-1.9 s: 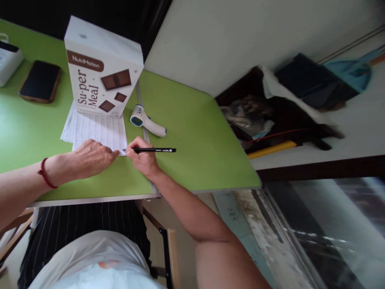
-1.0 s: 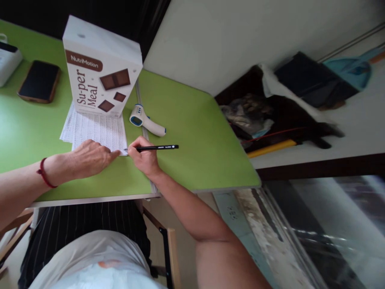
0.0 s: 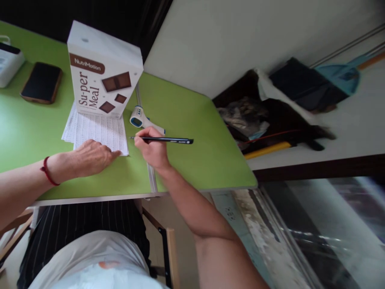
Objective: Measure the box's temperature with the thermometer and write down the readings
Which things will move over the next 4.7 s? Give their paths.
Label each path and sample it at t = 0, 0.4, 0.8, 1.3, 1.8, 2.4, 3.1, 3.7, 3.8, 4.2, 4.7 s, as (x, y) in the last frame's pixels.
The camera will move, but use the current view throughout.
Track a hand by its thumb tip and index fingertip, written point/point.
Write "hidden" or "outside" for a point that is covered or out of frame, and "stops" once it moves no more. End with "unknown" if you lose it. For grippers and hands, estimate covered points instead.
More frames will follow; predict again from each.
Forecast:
black pen: (162, 140) (114, 122) (110, 131) stops
white and blue infrared thermometer: (144, 121) (144, 121) (144, 121) (144, 121) (151, 98) (120, 126) stops
left hand: (102, 156)/(117, 153) (106, 163)/(118, 163) (91, 99)/(88, 76) (99, 101)/(92, 93) (97, 101)/(90, 96) (98, 111)/(90, 104) (97, 115)/(90, 104) (99, 115)/(90, 104) stops
right hand: (134, 136)/(135, 138) (128, 129)/(126, 132) (120, 137)/(117, 140) (128, 132)/(127, 131) (139, 116)/(143, 112) (108, 129)/(109, 133) (107, 129)/(110, 139) (106, 128)/(110, 139) (106, 129)/(109, 137) (106, 130)/(107, 136) (108, 128)/(110, 135)

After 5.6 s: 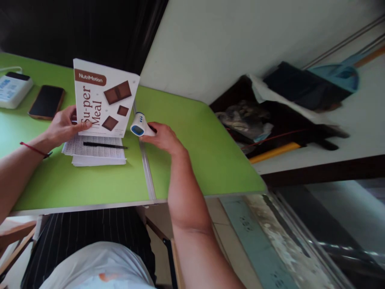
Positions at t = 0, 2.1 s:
black pen: (105, 145) (143, 162)
white and blue infrared thermometer: (144, 128) (146, 136)
left hand: (96, 124)/(88, 114) (101, 162)/(112, 165)
right hand: (139, 138)/(142, 130) (122, 159)/(126, 164)

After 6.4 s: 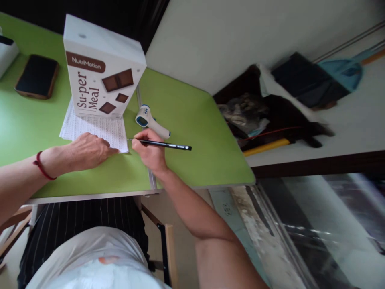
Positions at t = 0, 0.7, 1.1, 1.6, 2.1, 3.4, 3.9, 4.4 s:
white Super Meal box: (105, 81) (102, 80) (102, 70) (107, 69) stops
black pen: (161, 144) (109, 130) stops
white and blue infrared thermometer: (150, 122) (145, 120) (150, 99) (123, 123) stops
left hand: (102, 149)/(116, 152) (82, 108)/(80, 79) (90, 97)/(82, 84) (94, 109)/(87, 96) (94, 117)/(87, 94) (95, 118)/(87, 94) (94, 118)/(87, 95) (92, 114)/(90, 94)
right hand: (132, 138)/(134, 140) (134, 123)/(131, 112) (140, 114)/(145, 108) (115, 125)/(113, 131) (112, 128)/(112, 133) stops

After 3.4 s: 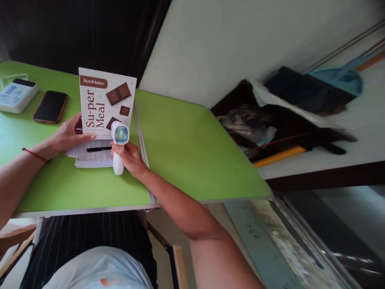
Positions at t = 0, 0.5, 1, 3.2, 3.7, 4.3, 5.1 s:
black pen: (106, 149) (106, 149) (106, 149) (106, 149) (106, 149) (144, 131) (145, 167)
white and blue infrared thermometer: (119, 144) (119, 144) (118, 145) (145, 131) (147, 138) stops
right hand: (111, 146)/(114, 151) (111, 145)/(114, 151) (110, 147)/(113, 151) (144, 140)/(147, 130) (131, 142)/(127, 139) (130, 150)/(132, 149) (125, 163)/(127, 168)

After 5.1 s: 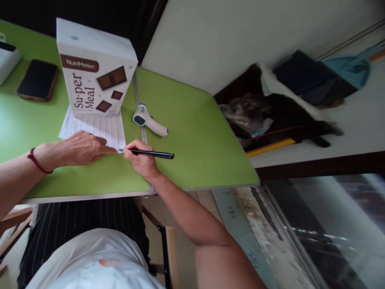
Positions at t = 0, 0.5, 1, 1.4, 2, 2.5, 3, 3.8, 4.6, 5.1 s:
black pen: (147, 153) (147, 153) (147, 153) (147, 153) (147, 153) (150, 153) (150, 152) (149, 152) (161, 143) (112, 128)
left hand: (99, 152)/(113, 153) (99, 151)/(113, 152) (99, 151)/(114, 152) (99, 151)/(114, 152) (98, 151)/(114, 152) (99, 151)/(113, 152) (96, 150)/(116, 152) (96, 149)/(115, 152) (98, 151)/(114, 153) (101, 143)/(98, 150)
right hand: (123, 149)/(125, 155) (123, 151)/(126, 156) (124, 150)/(127, 155) (124, 150)/(127, 155) (125, 149)/(128, 155) (127, 149)/(129, 154) (127, 149)/(130, 153) (127, 148)/(129, 153) (133, 133)/(136, 133) (126, 131)/(123, 134)

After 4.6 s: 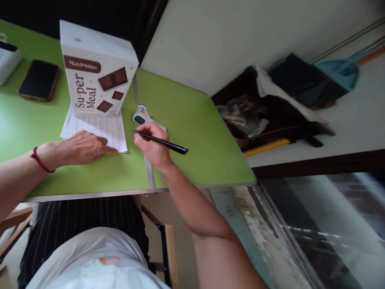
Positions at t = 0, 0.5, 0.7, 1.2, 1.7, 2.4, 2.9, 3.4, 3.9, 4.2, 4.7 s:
white Super Meal box: (99, 79) (99, 79) (99, 79) (97, 76) (104, 72) stops
black pen: (161, 141) (114, 128) (113, 129) (108, 132) stops
white and blue infrared thermometer: (146, 119) (146, 119) (146, 119) (143, 117) (132, 119) (119, 122) stops
left hand: (98, 151)/(114, 152) (101, 143)/(99, 150) (70, 83)/(71, 93) (92, 106)/(78, 83) (95, 101)/(90, 95) (95, 114)/(90, 98) (94, 112)/(89, 99) (96, 112)/(89, 99) stops
right hand: (133, 133)/(135, 132) (126, 131)/(123, 134) (122, 133)/(119, 135) (140, 126)/(146, 116) (125, 116)/(122, 123) (108, 121)/(110, 126) (108, 120)/(110, 129) (107, 122)/(110, 128) stops

